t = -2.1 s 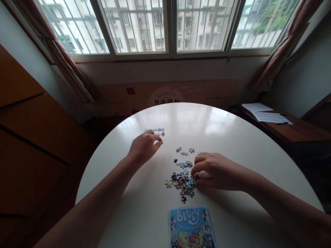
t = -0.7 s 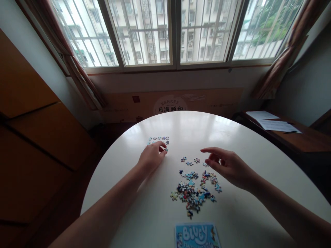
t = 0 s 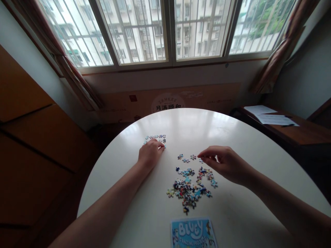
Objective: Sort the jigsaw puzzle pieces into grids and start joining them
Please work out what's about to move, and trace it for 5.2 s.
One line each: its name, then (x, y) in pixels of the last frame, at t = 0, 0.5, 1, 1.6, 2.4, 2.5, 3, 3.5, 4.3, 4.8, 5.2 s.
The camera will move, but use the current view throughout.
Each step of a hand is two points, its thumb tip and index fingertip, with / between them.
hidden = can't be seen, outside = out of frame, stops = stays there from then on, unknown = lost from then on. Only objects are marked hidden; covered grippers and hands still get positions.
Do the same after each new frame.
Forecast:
dark multicolored puzzle piece: hidden hidden hidden hidden (189, 181) (189, 181) (195, 174) (161, 149) (158, 155) (154, 147) (154, 147)
left hand: (162, 147)/(164, 148) (164, 146)/(165, 147) (179, 167)/(181, 169) (180, 182)/(188, 187) (186, 180)/(192, 182) (186, 181)/(192, 182) (194, 177)/(194, 173) (161, 150)/(163, 150) (154, 156)/(157, 157) (150, 146)/(155, 146) (150, 147)/(155, 148)
right hand: (202, 160)/(197, 160) (201, 163)/(196, 163) (201, 188)/(196, 191) (200, 187)/(194, 191) (199, 183)/(196, 185) (201, 183)/(198, 184) (198, 178)/(198, 179) (199, 165)/(198, 165) (201, 167)/(199, 168) (201, 169)/(198, 170) (200, 170)/(198, 171)

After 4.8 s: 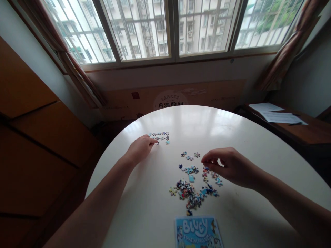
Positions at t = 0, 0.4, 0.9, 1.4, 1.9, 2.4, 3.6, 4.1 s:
blue patterned puzzle piece: hidden hidden hidden hidden hidden (193, 194) (194, 166) (162, 150)
left hand: (153, 142)/(157, 142) (153, 143)/(158, 144) (153, 143)/(158, 143) (178, 167)/(175, 169) (180, 190)/(167, 182) (183, 191)/(166, 181) (192, 171)/(193, 166) (161, 152)/(159, 151)
right hand: (206, 166)/(203, 167) (205, 167)/(203, 168) (206, 166)/(203, 167) (205, 187)/(200, 187) (207, 194)/(205, 196) (201, 201)/(194, 197) (195, 168)/(196, 169) (202, 161)/(200, 162)

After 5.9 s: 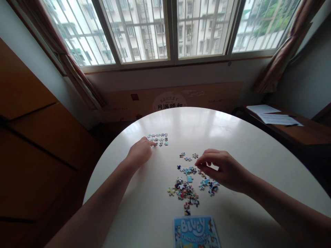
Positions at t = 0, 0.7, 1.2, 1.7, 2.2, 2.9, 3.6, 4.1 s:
greenish multicolored puzzle piece: hidden hidden hidden hidden hidden hidden (185, 183) (154, 135)
left hand: (148, 149)/(155, 146) (148, 148)/(156, 146) (151, 148)/(161, 146) (153, 148)/(161, 144) (176, 171)/(168, 172) (185, 192)/(196, 197) (181, 180)/(187, 188) (153, 132)/(156, 137)
right hand: (200, 169)/(196, 170) (200, 169)/(196, 170) (200, 169)/(196, 170) (200, 169)/(197, 171) (206, 204)/(208, 212) (215, 194)/(210, 204) (208, 197)/(201, 203) (197, 195)/(188, 196)

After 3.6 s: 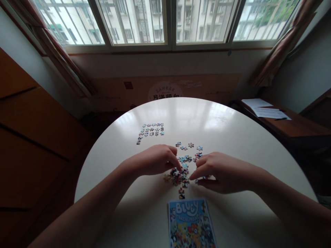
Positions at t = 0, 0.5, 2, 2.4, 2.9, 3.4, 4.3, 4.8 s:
greenish multicolored puzzle piece: (180, 170) (149, 122) (142, 143) (145, 146) stops
left hand: (176, 167)/(182, 174) (148, 119)/(151, 125) (144, 144)/(142, 141) (136, 138)/(136, 139) (136, 144)/(135, 145) (135, 144)/(134, 144) (139, 138)/(134, 140) (144, 141)/(135, 142)
right hand: (202, 182)/(196, 187) (192, 181)/(183, 182) (192, 161)/(189, 162) stops

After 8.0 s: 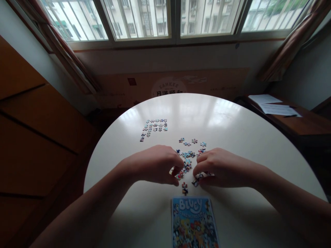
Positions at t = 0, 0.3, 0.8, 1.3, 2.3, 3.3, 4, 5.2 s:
reddish multicolored puzzle piece: (179, 179) (180, 173) (195, 163) (184, 148) (164, 135) stops
sky blue puzzle piece: hidden hidden hidden hidden hidden (186, 155) (168, 128) (174, 141)
left hand: (175, 183)/(173, 178) (178, 176)/(172, 170) (194, 166)/(191, 165) (183, 150)/(184, 149) (162, 133)/(164, 134) (180, 154)/(186, 156) (164, 129)/(170, 130) (172, 141)/(173, 144)
right hand: (203, 180)/(201, 181) (203, 180)/(202, 182) (202, 167)/(201, 166) (195, 152)/(191, 140) (201, 148)/(194, 147) (195, 162)/(187, 163) (196, 163)/(198, 166) (201, 143)/(197, 144)

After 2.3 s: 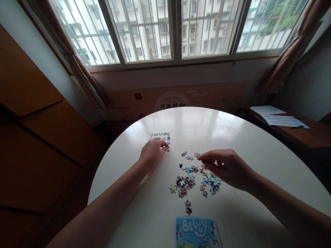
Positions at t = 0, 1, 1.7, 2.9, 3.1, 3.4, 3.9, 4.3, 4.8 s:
sky blue puzzle piece: hidden (189, 170) (172, 143) (178, 155) (167, 156) (168, 158) (169, 154) stops
left hand: (166, 147)/(168, 148) (184, 169)/(189, 172) (168, 144)/(174, 145) (175, 155)/(177, 159) (164, 156)/(164, 160) (164, 158)/(166, 158) (168, 154)/(169, 153) (168, 152)/(168, 152) (166, 156)/(171, 160)
right hand: (204, 164)/(197, 163) (199, 178)/(191, 179) (200, 179)/(202, 182) (204, 159)/(200, 159) (206, 159)/(202, 160) (205, 160)/(201, 160) (205, 160)/(201, 161) stops

